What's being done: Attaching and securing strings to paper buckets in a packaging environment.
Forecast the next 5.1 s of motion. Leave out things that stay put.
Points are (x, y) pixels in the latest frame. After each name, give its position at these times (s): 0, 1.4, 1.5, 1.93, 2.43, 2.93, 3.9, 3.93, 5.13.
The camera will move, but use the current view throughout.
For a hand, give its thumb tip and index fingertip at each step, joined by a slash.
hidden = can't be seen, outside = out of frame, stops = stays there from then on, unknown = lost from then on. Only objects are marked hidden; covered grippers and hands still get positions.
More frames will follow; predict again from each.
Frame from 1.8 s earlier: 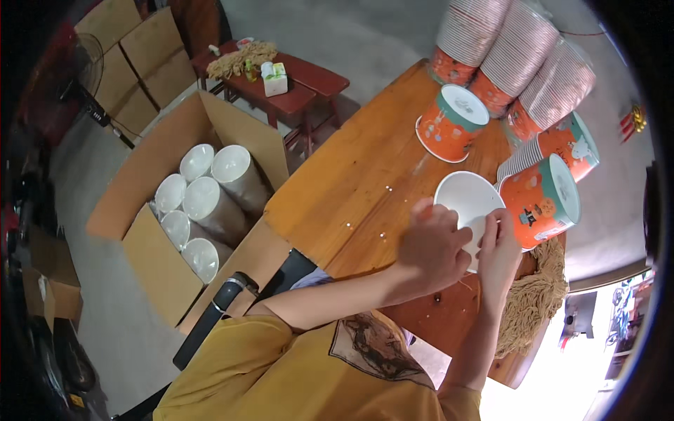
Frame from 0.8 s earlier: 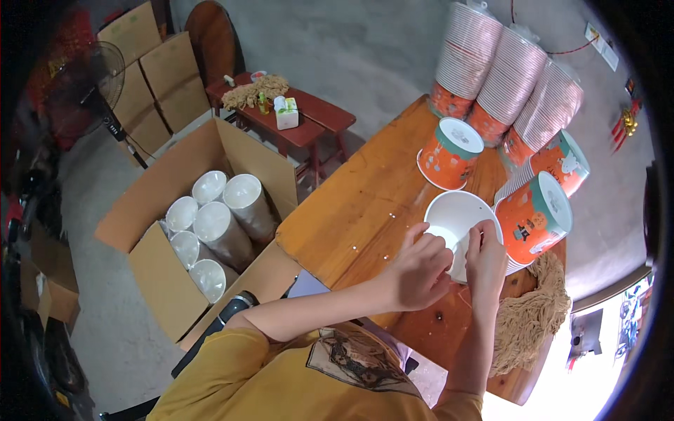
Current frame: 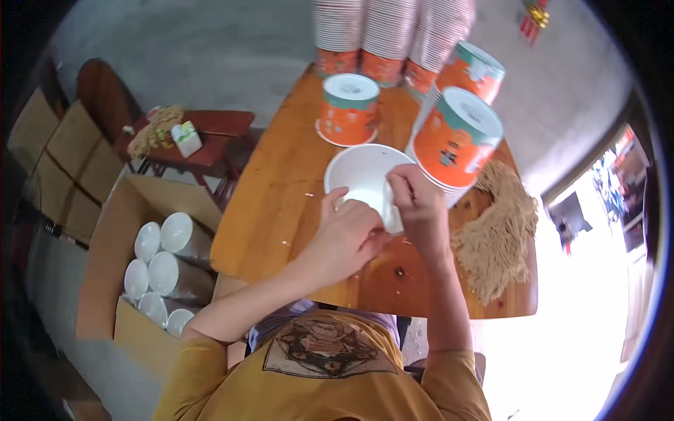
orange paper bucket with white inside: (369, 186) (347, 181) (352, 178) stops
piece of tan twine: hidden (400, 170) (397, 170) (398, 183) (398, 193) (394, 191) (383, 184) stops
left hand: (381, 240)/(375, 232) (297, 166)/(309, 163) (321, 185)/(336, 170) (389, 231)/(385, 236) (391, 242)/(391, 249) (390, 244)/(388, 257) (372, 228)/(371, 253) (370, 226)/(372, 256) (369, 246)/(365, 257)
right hand: (395, 181)/(394, 178) (481, 181)/(471, 176) (465, 187)/(453, 175) (433, 178)/(418, 175) (421, 202)/(409, 201) (416, 233)/(418, 223) (385, 245)/(387, 234) (385, 247)/(386, 235) (382, 253)/(382, 242)

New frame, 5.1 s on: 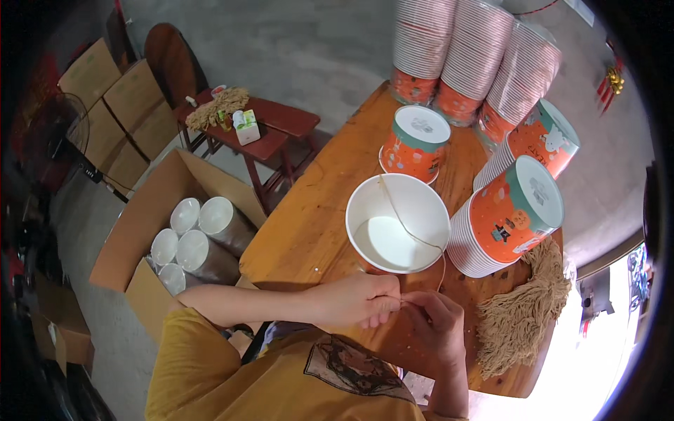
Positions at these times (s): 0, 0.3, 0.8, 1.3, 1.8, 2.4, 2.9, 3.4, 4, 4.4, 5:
orange paper bucket with white inside: (397, 224) (397, 224) (397, 224) (397, 224) (400, 221) (416, 230) (417, 232) (415, 235) (423, 244) stops
piece of tan twine: (430, 244) (428, 248) (428, 248) (429, 249) (419, 242) (430, 240) (430, 243) (429, 248) (457, 261) (458, 264) (451, 269)
left hand: (394, 301)/(388, 309) (391, 315)/(399, 302) (406, 301)/(395, 317) (408, 310)/(395, 319) (406, 276)/(410, 263) (415, 279)/(424, 265) (415, 282)/(428, 266) (431, 277)/(427, 276) (447, 269)/(449, 271) (444, 277)/(449, 277) (445, 284)/(447, 281)
right hand: (405, 310)/(409, 300) (413, 311)/(415, 305) (410, 316)/(413, 302) (411, 328)/(418, 307) (429, 289)/(439, 288) (426, 280)/(434, 281) (428, 278)/(435, 279) (428, 285)/(437, 287) (449, 292)/(457, 287) (459, 292)/(465, 284) (456, 285)/(464, 281)

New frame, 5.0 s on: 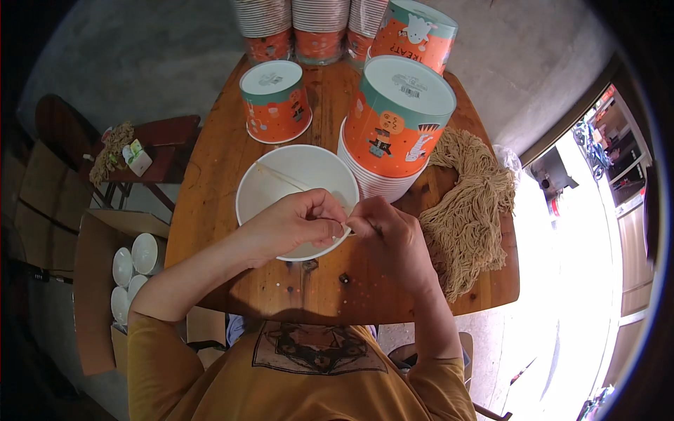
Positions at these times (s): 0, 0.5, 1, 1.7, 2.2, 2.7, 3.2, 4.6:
piece of tan twine: (339, 208) (342, 216) (344, 221) (354, 224) (347, 206) (346, 225) (343, 225) (339, 217)
left hand: (339, 227)/(342, 223) (349, 226)/(350, 223) (350, 228)/(352, 224) (349, 230)/(349, 232) (346, 233)/(344, 235) (341, 229)/(345, 226) (335, 233)/(337, 223) (331, 236)/(323, 230)
right hand: (353, 224)/(362, 216) (349, 212)/(347, 203) (347, 209)/(345, 202) (365, 238)/(368, 229) (347, 249)/(356, 243) (340, 253)/(344, 244) (346, 241)/(351, 230) (344, 242)/(355, 242)

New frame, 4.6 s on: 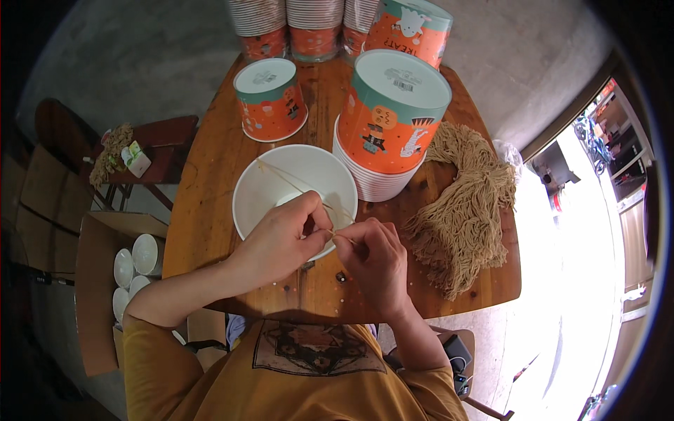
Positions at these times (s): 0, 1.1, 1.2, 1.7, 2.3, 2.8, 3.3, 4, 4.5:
orange paper bucket with white inside: (295, 197) (292, 198) (292, 198) (293, 198) (293, 197) (294, 199) (295, 197) (309, 206) (307, 204)
piece of tan twine: (332, 214) (336, 225) (336, 225) (336, 223) (340, 213) (340, 210) (340, 208) (315, 189) (328, 175)
left hand: (324, 234)/(316, 227) (331, 230)/(330, 209) (331, 230)/(330, 208) (332, 240)/(338, 215) (326, 233)/(325, 228) (331, 236)/(329, 237) (325, 240)/(321, 235) (293, 245)/(286, 239) (290, 262)/(283, 252)
right hand: (338, 240)/(348, 239) (346, 237)/(352, 217) (349, 237)/(350, 218) (348, 233)/(349, 227) (356, 242)/(359, 237) (344, 248)/(352, 233) (360, 255)/(363, 245) (312, 227)/(315, 222) (321, 209)/(328, 208)

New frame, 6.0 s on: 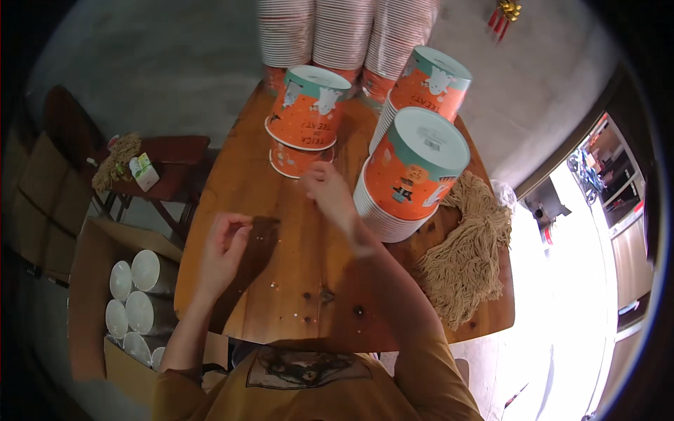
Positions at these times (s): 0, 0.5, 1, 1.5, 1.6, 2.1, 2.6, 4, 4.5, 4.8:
orange paper bucket with white inside: (417, 163) (412, 164) (453, 95) (310, 214) (304, 225) (308, 221) stops
piece of tan twine: hidden hidden hidden hidden hidden (427, 246) (407, 266) (420, 291) (415, 292) (409, 295)
left hand: (243, 230)/(246, 223) (327, 190)/(309, 158) (376, 206)/(348, 149) (291, 246)/(292, 230) (304, 253)/(301, 241) (320, 269)/(325, 249) (329, 296)/(338, 273) (336, 319)/(330, 333) (330, 325)/(335, 324) (326, 319)/(324, 320)
right hand: (305, 174)/(306, 170) (411, 162)/(418, 143) (489, 117)/(507, 102) (429, 247)/(428, 240) (421, 254)/(419, 246) (380, 277)/(381, 268) (334, 289)/(330, 288) (359, 330)/(362, 324) (352, 329)/(352, 334) (344, 322)/(340, 328)

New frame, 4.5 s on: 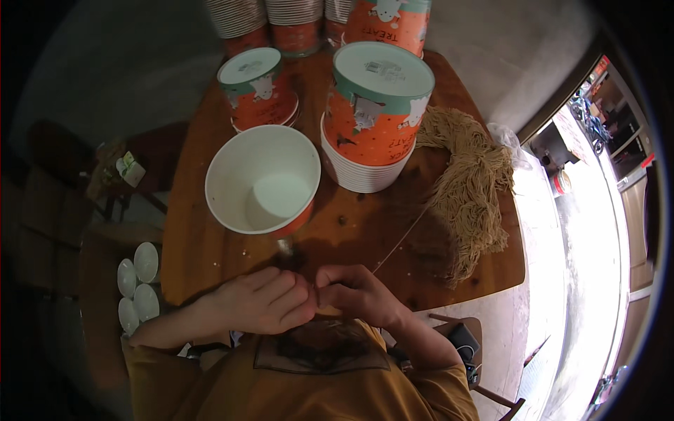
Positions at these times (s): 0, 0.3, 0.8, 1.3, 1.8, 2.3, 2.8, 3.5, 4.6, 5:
orange paper bucket with white inside: (263, 180) (263, 180) (263, 180) (255, 189) (256, 185) (256, 185) (257, 188) (255, 189) (274, 190) (276, 190)
piece of tan twine: (394, 249) (386, 253) (389, 250) (359, 236) (372, 250) (370, 242) (370, 242) (380, 218) (331, 196) (329, 214)
left hand: (297, 293)/(301, 291) (290, 286)/(287, 287) (292, 267)/(287, 254) (265, 253)/(269, 226) (291, 228)/(296, 196) (287, 228)/(296, 196) (295, 211)/(295, 211) (280, 185)/(281, 181) (321, 211)/(324, 212) (332, 217)/(338, 212)
right hand: (321, 296)/(322, 302) (312, 289)/(309, 295) (319, 260)/(320, 264) (326, 234)/(333, 233) (314, 219)/(321, 218) (307, 216)/(313, 212) (309, 220)/(314, 215) (306, 205)/(307, 194) (320, 200)/(323, 196) (326, 203)/(325, 196)

